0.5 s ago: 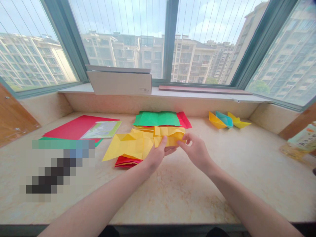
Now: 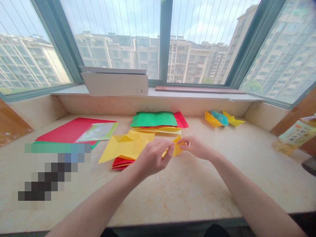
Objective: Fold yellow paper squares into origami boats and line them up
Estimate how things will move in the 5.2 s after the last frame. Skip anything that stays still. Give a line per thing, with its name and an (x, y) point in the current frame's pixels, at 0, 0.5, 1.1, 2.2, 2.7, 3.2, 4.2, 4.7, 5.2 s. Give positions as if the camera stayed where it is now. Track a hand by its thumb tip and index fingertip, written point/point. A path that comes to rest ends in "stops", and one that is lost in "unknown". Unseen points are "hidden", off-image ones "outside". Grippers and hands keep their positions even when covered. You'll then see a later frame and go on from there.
partly folded yellow origami paper: (175, 147) (172, 153) (171, 152) (171, 152) (172, 153) (176, 154) (178, 157) stops
left hand: (173, 148)/(177, 149) (171, 160)/(172, 162) (171, 160)/(170, 163) (172, 159)/(173, 161) unknown
right hand: (182, 146)/(177, 146) (176, 149)/(173, 146) (178, 152)/(174, 155) (180, 157)/(176, 162) (177, 149)/(180, 155) (180, 143)/(174, 142) (187, 155)/(180, 149) (180, 144)/(177, 147) (183, 150)/(176, 148)

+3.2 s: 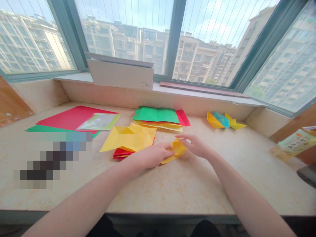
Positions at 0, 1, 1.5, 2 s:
right hand: (181, 139)/(175, 138) (187, 152)/(181, 145) (181, 141)/(178, 143) (183, 147)/(176, 144)

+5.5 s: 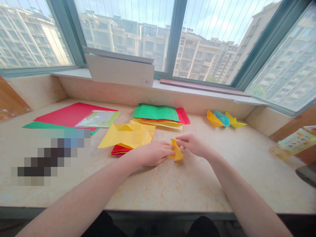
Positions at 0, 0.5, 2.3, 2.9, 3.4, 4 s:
partly folded yellow origami paper: (176, 151) (176, 152) (170, 155) (172, 154) stops
right hand: (179, 143)/(176, 145) (177, 147)/(174, 140) (173, 147)/(172, 142) (175, 142)/(172, 139) stops

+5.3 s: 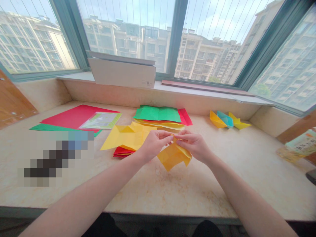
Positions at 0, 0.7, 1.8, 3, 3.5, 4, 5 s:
partly folded yellow origami paper: (174, 155) (175, 156) (174, 157) (174, 157) (178, 156) (182, 161) (180, 146)
left hand: (175, 138)/(177, 138) (176, 140)/(177, 139) (177, 137)/(175, 143) (175, 136)/(177, 136) (173, 135)/(173, 139) (175, 142)/(171, 150) (172, 135)/(169, 139)
right hand: (177, 143)/(174, 138) (176, 142)/(175, 135) (176, 139)/(172, 143) (179, 139)/(175, 143) (179, 138)/(178, 144) (178, 144)/(178, 148) (184, 132)/(181, 124)

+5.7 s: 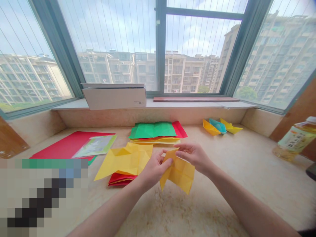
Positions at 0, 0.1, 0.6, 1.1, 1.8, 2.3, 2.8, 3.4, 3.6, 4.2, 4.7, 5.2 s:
partly folded yellow origami paper: (177, 170) (177, 173) (176, 173) (177, 174) (180, 177) (181, 178) (181, 178) (180, 177) (180, 178) (176, 177) (178, 168) (166, 152)
left hand: (176, 159)/(175, 154) (176, 158)/(176, 155) (174, 156)/(174, 157) (174, 156)/(175, 158) (177, 159)/(181, 162) (178, 160)/(181, 163) (178, 160)/(178, 165) (177, 161)/(177, 167) (177, 161)/(176, 168) (175, 159)/(169, 169) (176, 161)/(177, 169) (165, 148)/(165, 151)
right hand: (175, 153)/(172, 148) (174, 154)/(171, 151) (173, 154)/(170, 155) (174, 154)/(171, 155) (175, 154)/(174, 154) (175, 154)/(173, 154) (175, 154)/(173, 154) (175, 153)/(173, 157) (175, 153)/(173, 157) (174, 152)/(171, 160) (177, 146)/(174, 151) (178, 158)/(172, 149)

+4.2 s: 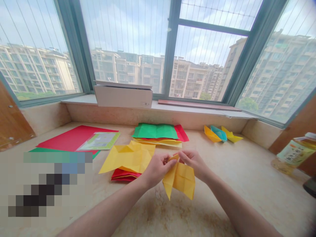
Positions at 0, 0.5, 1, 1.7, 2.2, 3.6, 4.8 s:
partly folded yellow origami paper: (178, 176) (180, 168) (170, 152) (169, 152) (170, 155) (175, 163) (174, 168)
left hand: (179, 160)/(171, 169) (180, 161)/(179, 170) (169, 149)/(168, 152) (168, 148)/(169, 151) (169, 150)/(171, 151) (174, 159)/(175, 155) (181, 163)/(179, 167)
right hand: (178, 153)/(174, 161) (181, 148)/(177, 152) (180, 159)/(175, 150) (181, 159)/(175, 149) (184, 157)/(176, 154) (181, 157)/(176, 157) (179, 157)/(177, 158)

